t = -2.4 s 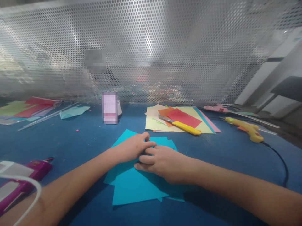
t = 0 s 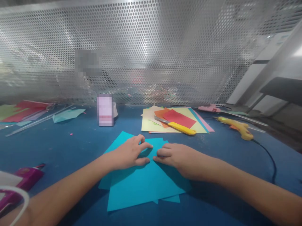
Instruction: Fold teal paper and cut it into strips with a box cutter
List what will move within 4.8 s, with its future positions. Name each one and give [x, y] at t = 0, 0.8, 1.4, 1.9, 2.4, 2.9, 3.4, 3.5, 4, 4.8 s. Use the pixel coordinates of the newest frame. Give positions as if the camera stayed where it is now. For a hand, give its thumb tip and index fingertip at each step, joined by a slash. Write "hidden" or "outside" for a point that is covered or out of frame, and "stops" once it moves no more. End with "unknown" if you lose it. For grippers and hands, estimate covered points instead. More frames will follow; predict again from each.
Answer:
yellow box cutter: [177, 127] [177, 127] [177, 127] [176, 126] [177, 133] [176, 135] [176, 136] [177, 135] [179, 138] [179, 145]
left hand: [148, 160]/[151, 148] [149, 160]/[152, 148] [149, 161]/[152, 148] [153, 165]/[154, 141] [152, 163]/[151, 137] [151, 160]/[153, 140] [150, 158]/[152, 140] [150, 158]/[152, 140] [149, 159]/[156, 148] [150, 153]/[157, 150]
right hand: [171, 161]/[154, 161] [169, 160]/[153, 160] [186, 147]/[180, 154] [180, 130]/[173, 123] [184, 130]/[176, 132] [177, 139]/[169, 132] [178, 139]/[171, 135] [178, 138]/[172, 134] [182, 142]/[173, 137] [181, 146]/[172, 145]

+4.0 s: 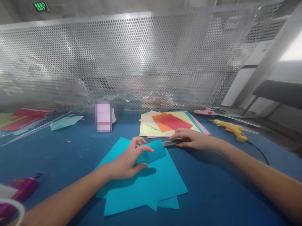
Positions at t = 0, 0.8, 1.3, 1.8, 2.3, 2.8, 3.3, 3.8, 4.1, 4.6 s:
yellow box cutter: [176, 143] [176, 149] [175, 151] [174, 151] [173, 151] [173, 152] [171, 154] [171, 154] [170, 157] [172, 153]
left hand: [146, 164]/[153, 153] [147, 158]/[154, 155] [142, 158]/[154, 155] [142, 159]/[153, 155] [142, 159]/[152, 155] [141, 159]/[152, 155] [142, 159]/[152, 155] [141, 162]/[152, 155] [142, 167]/[152, 155] [131, 162]/[143, 159]
right hand: [178, 146]/[170, 141] [177, 149]/[169, 150] [178, 150]/[169, 150] [180, 152]/[171, 151] [177, 153]/[167, 151] [179, 153]/[169, 152] [175, 154]/[165, 154] [175, 155]/[165, 155] [176, 158]/[166, 158] [180, 153]/[169, 151]

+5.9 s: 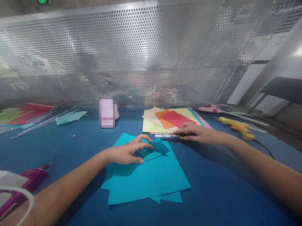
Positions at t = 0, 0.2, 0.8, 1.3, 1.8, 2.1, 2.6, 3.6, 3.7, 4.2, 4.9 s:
yellow box cutter: [177, 137] [176, 139] [176, 139] [177, 140] [175, 144] [173, 153] [172, 155] [169, 157] [168, 157] [164, 158] [160, 159]
folded teal paper triangle: [157, 148] [156, 151] [156, 151] [156, 151] [154, 148] [154, 149] [151, 150] [152, 149] [151, 149] stops
left hand: [147, 163]/[157, 149] [146, 163]/[158, 147] [144, 164]/[151, 154] [146, 165]/[155, 153] [145, 164]/[152, 151] [145, 164]/[151, 152] [136, 161]/[150, 152] [132, 164]/[150, 151] [132, 164]/[150, 151] [132, 159]/[150, 151] [131, 162]/[148, 151]
right hand: [182, 139]/[173, 134] [181, 141]/[171, 137] [182, 140]/[173, 137] [184, 141]/[173, 137] [180, 146]/[170, 143] [177, 154]/[165, 150] [178, 157]/[166, 151] [173, 159]/[165, 156] [172, 159]/[163, 157] [168, 158]/[158, 158] [164, 158]/[154, 159]

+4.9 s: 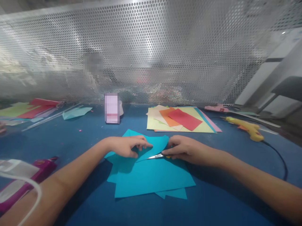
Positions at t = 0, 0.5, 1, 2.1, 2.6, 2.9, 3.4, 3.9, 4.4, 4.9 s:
yellow box cutter: [166, 155] [164, 157] [164, 157] [177, 157] [178, 156] [178, 155] [179, 154] [180, 155] [184, 129] [186, 131]
folded teal paper triangle: [155, 146] [154, 146] [154, 146] [157, 149] [159, 145] [168, 130] [170, 118] stops
left hand: [137, 157]/[153, 147] [135, 153]/[154, 148] [135, 153]/[154, 148] [150, 146]/[157, 142] [156, 135]/[159, 136] [139, 120]/[135, 118] [133, 124]/[125, 114] [142, 129]/[142, 128] [155, 157]/[152, 142] [156, 157]/[154, 147]
right hand: [170, 154]/[160, 155] [168, 156]/[157, 157] [168, 158]/[157, 158] [172, 146]/[163, 129] [169, 145]/[161, 134] [177, 127]/[181, 129] [188, 130]/[175, 118] [174, 139]/[169, 137] [183, 132]/[180, 127] [169, 145]/[168, 138]

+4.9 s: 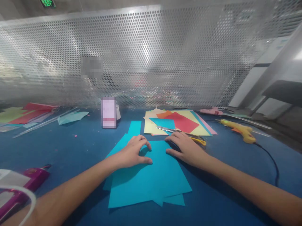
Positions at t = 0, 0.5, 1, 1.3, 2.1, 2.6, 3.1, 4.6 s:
large teal paper sheet: [147, 173] [147, 175] [151, 188] [155, 190] [145, 160] [150, 158] [147, 155] [147, 159]
left hand: [153, 163]/[151, 152] [152, 163]/[156, 144] [152, 153]/[154, 150] [152, 152]/[152, 152] [146, 142]/[151, 141] [154, 157]/[150, 147] [148, 151]/[148, 145] [157, 174]/[155, 153]
right hand: [166, 150]/[165, 143] [165, 150]/[166, 145] [167, 152]/[170, 148] [170, 155]/[168, 149] [172, 154]/[162, 151] [176, 148]/[166, 148] [170, 152]/[162, 152] [172, 162]/[162, 163]

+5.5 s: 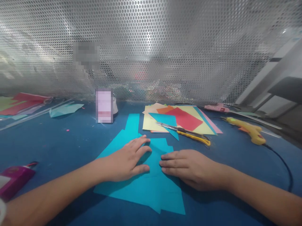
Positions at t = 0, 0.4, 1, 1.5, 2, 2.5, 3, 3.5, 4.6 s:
left hand: [150, 169]/[151, 153] [151, 172]/[151, 154] [150, 170]/[151, 156] [150, 170]/[150, 157] [150, 174]/[150, 157] [150, 173]/[150, 156] [151, 174]/[150, 156] [153, 177]/[152, 158] [152, 177]/[159, 166]
right hand: [176, 174]/[161, 173] [178, 177]/[162, 174] [178, 179]/[160, 175] [177, 180]/[160, 176] [178, 179]/[161, 175] [177, 179]/[159, 175] [177, 179]/[159, 174] [179, 179]/[161, 176] [181, 165]/[183, 170]

